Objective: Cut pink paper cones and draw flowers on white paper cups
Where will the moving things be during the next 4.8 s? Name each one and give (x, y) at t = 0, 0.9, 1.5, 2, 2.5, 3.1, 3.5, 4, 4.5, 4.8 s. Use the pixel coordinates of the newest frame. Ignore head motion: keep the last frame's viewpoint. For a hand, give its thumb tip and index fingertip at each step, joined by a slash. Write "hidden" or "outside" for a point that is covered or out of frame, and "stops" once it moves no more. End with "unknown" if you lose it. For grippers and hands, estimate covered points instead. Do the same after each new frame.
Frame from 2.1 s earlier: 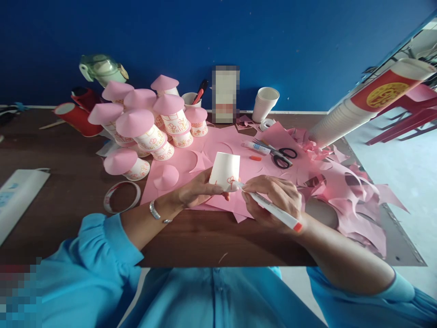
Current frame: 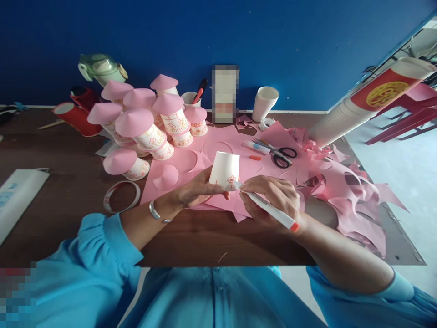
white marker with red end: (266, 206) (255, 192) (254, 189) (278, 205) (264, 208) (260, 209) (260, 209) (260, 209) (259, 209) (261, 205)
left hand: (226, 192)/(234, 179) (223, 184)/(235, 171) (223, 182)/(233, 171) (227, 185)/(234, 170) (228, 187)/(233, 171) (228, 186)/(232, 177) (228, 185)/(234, 171) (228, 186)/(231, 179) (227, 187)/(233, 172) (227, 188)/(233, 173)
right hand: (244, 191)/(241, 192) (239, 186)/(234, 180) (239, 185)/(235, 178) (252, 192)/(245, 183) (242, 196)/(241, 198) (240, 197)/(239, 199) (241, 198)/(240, 200) (241, 197)/(240, 199) (240, 196)/(240, 199) (242, 192)/(242, 195)

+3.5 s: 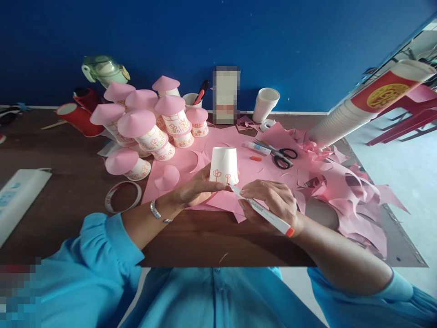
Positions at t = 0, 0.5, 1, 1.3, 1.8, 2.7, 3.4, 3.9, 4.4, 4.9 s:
white marker with red end: (262, 210) (261, 210) (260, 210) (262, 206) (261, 208) (263, 210) (264, 210) (269, 211) (271, 188) (266, 192)
right hand: (242, 198)/(242, 200) (242, 197)/(241, 200) (241, 197)/(241, 199) (243, 193)/(243, 196) (243, 194)/(243, 198) (243, 194)/(243, 199) (245, 196)/(243, 201) (247, 199)/(245, 196) (252, 182)/(249, 167) (249, 188)/(246, 174)

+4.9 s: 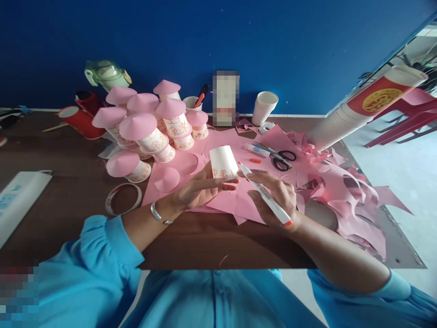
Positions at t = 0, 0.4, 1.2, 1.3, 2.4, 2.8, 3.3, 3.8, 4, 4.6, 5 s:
white paper cup with red flowers: (223, 163) (225, 168) (224, 169) (224, 170) (227, 171) (224, 169) (224, 170) (224, 171) (224, 171) (223, 171) (226, 167)
white marker with red end: (265, 193) (268, 201) (268, 205) (267, 206) (271, 210) (269, 211) (268, 211) (265, 211) (264, 211) (267, 211) (270, 197)
left hand: (224, 181)/(233, 166) (230, 189)/(235, 165) (229, 190)/(233, 176) (228, 191)/(233, 175) (233, 192)/(237, 173) (225, 187)/(234, 170) (227, 191)/(234, 177) (230, 193)/(233, 178) (229, 192)/(233, 178) (228, 194)/(232, 181) (223, 185)/(232, 165)
right hand: (249, 190)/(246, 176) (249, 199)/(245, 181) (249, 194)/(248, 196) (248, 195)/(247, 198) (250, 196)/(249, 202) (250, 197)/(247, 201) (249, 198)/(246, 203) (246, 199)/(246, 205) (246, 200)/(245, 205) (249, 198)/(247, 202) (252, 192)/(248, 181)

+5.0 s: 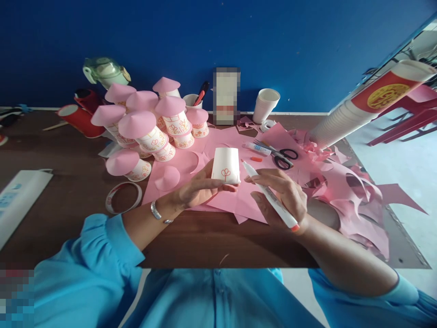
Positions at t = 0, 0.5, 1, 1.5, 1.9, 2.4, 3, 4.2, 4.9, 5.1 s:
white marker with red end: (271, 196) (260, 194) (273, 198) (266, 206) (265, 206) stops
left hand: (224, 184)/(233, 163) (227, 189)/(235, 174) (221, 189)/(226, 177) (226, 190)/(234, 172) (226, 191)/(234, 174) (228, 192)/(235, 176) (229, 189)/(238, 170) (229, 190)/(237, 172) (230, 191)/(237, 177) (229, 191)/(237, 177)
right hand: (252, 191)/(249, 179) (245, 193)/(241, 180) (253, 191)/(251, 186) (245, 195)/(245, 198) stops

